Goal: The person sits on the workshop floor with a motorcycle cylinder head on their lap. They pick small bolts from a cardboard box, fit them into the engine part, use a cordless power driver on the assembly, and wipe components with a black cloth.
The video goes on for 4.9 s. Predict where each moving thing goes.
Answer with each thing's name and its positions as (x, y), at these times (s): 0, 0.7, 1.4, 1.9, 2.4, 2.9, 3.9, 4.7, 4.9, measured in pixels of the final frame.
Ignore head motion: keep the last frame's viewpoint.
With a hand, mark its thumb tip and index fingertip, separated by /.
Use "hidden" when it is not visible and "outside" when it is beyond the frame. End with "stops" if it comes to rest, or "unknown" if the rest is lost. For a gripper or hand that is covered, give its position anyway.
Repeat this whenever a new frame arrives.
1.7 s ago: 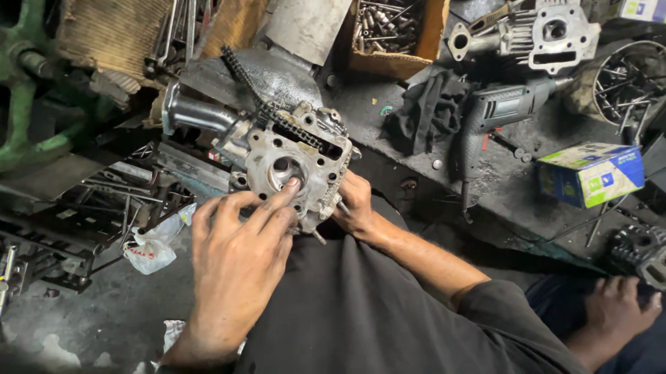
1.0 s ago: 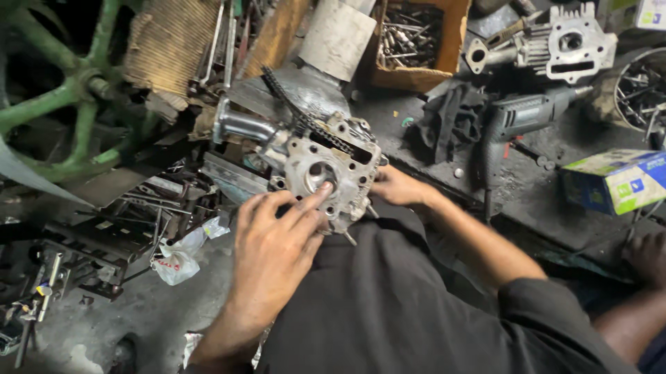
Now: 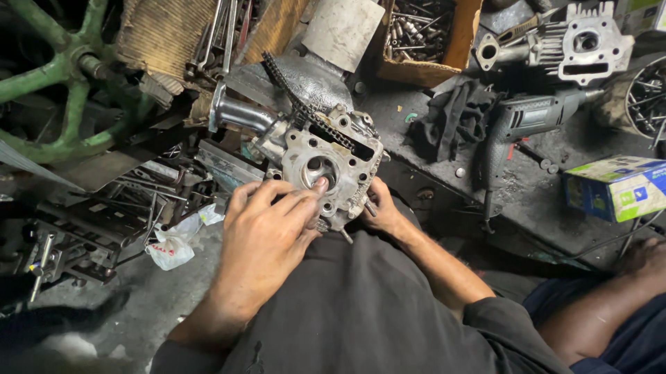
plastic bottle of brown liquid with green cap: hidden hidden hidden outside (446, 133) (431, 139) (434, 141) outside outside
left hand: (317, 233)/(323, 188) (324, 241)/(319, 220) (335, 288)/(337, 277) (368, 182)/(365, 164) (351, 175)/(349, 156) (363, 179)/(359, 163) (356, 176)/(356, 162) (354, 179)/(349, 163) (345, 176)/(346, 165)
right hand: (349, 196)/(347, 179) (381, 174)/(379, 168) (454, 112)/(468, 97) outside (431, 132)/(409, 131) (413, 134)/(394, 145) (409, 142)/(397, 139) outside outside

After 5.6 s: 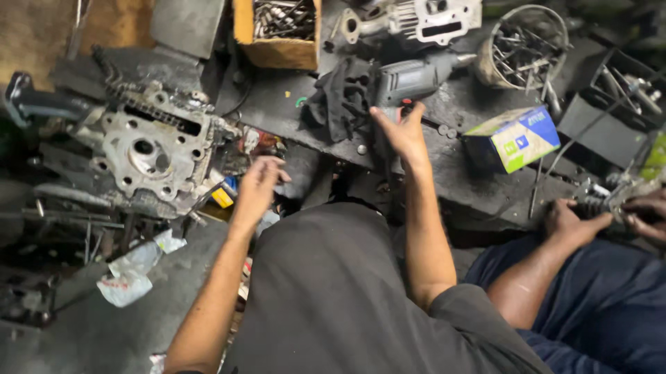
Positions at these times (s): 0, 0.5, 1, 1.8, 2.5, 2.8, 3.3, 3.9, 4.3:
grey electric drill: (413, 81) (371, 154) (302, 181) (291, 181) (286, 182) (285, 186) (286, 181) stops
left hand: (276, 165)/(282, 162) (341, 181)/(332, 138) (298, 175)/(292, 163) (279, 164)/(276, 160) (271, 165)/(262, 150) (268, 157)/(259, 155) (265, 151)/(271, 160) (264, 151)/(263, 146) (263, 153)/(263, 146)
right hand: (377, 108)/(401, 97) (368, 211)/(383, 179) (330, 190)/(322, 176) (316, 186)/(309, 177) (300, 199)/(316, 182) (309, 192)/(306, 187) (311, 190)/(309, 184) stops

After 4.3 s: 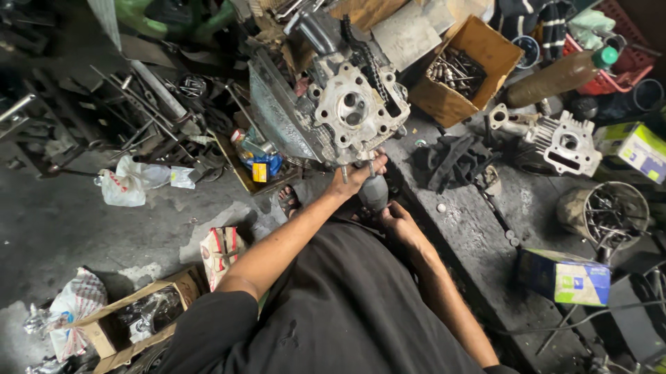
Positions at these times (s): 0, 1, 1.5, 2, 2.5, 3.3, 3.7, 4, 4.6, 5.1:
grey electric drill: (373, 191) (373, 191) (375, 191) (376, 192) (376, 189) (377, 190) (382, 194) (384, 199) (391, 212) hidden
left hand: (381, 160)/(381, 155) (382, 160)/(378, 159) (382, 159)/(378, 158) (381, 158)/(378, 157) (381, 154)/(374, 156) (383, 157)/(377, 158) (385, 165)/(382, 148) (389, 173)/(388, 155) (389, 177)/(391, 160) (393, 176)/(395, 159)
right hand: (381, 210)/(377, 208) (382, 209)/(380, 212) (384, 210)/(382, 211) (386, 209)/(384, 210) (384, 206)/(381, 208) (386, 206)/(386, 209) (392, 212)/(391, 208) (391, 213)/(389, 207) (395, 218)/(393, 206) (395, 221)/(395, 206)

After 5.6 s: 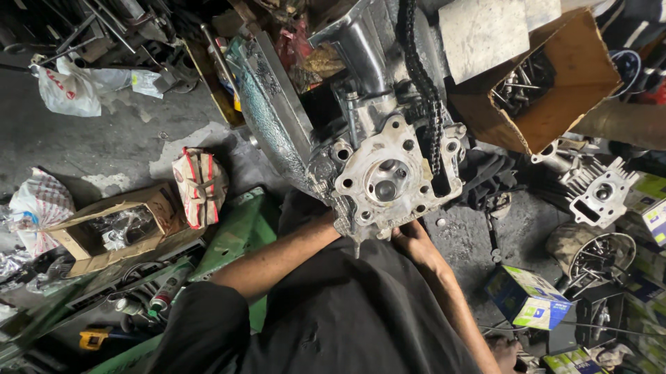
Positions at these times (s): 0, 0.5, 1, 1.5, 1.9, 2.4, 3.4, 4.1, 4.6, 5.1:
left hand: (403, 195)/(411, 178) (400, 193)/(407, 177) (373, 181)/(376, 165) (371, 180)/(367, 164) (392, 208)/(391, 175) (391, 201)/(389, 173) (395, 212)/(387, 178) (396, 211)/(380, 157) (397, 209)/(383, 163) (397, 212)/(386, 169)
right hand: (392, 229)/(393, 211) (391, 225)/(394, 204) (390, 217)/(391, 199) (390, 210)/(388, 202) (386, 207)/(385, 195) (385, 204)/(386, 190) (383, 208)/(380, 199) (386, 205)/(382, 197) (386, 208)/(384, 200) (389, 206)/(387, 200)

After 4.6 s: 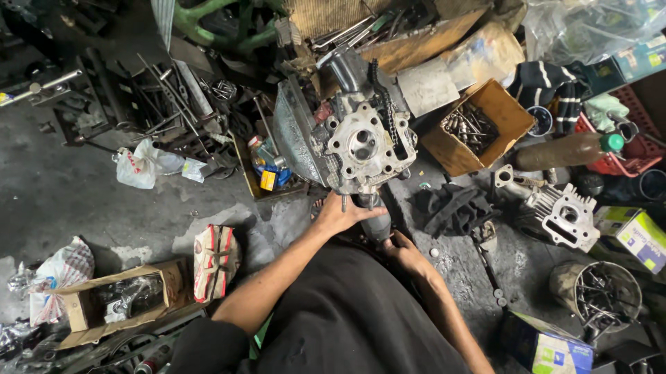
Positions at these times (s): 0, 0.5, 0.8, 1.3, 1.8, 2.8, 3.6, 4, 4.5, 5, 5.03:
left hand: (384, 211)/(371, 174) (385, 213)/(374, 181) (385, 212)/(374, 177) (384, 213)/(377, 184) stops

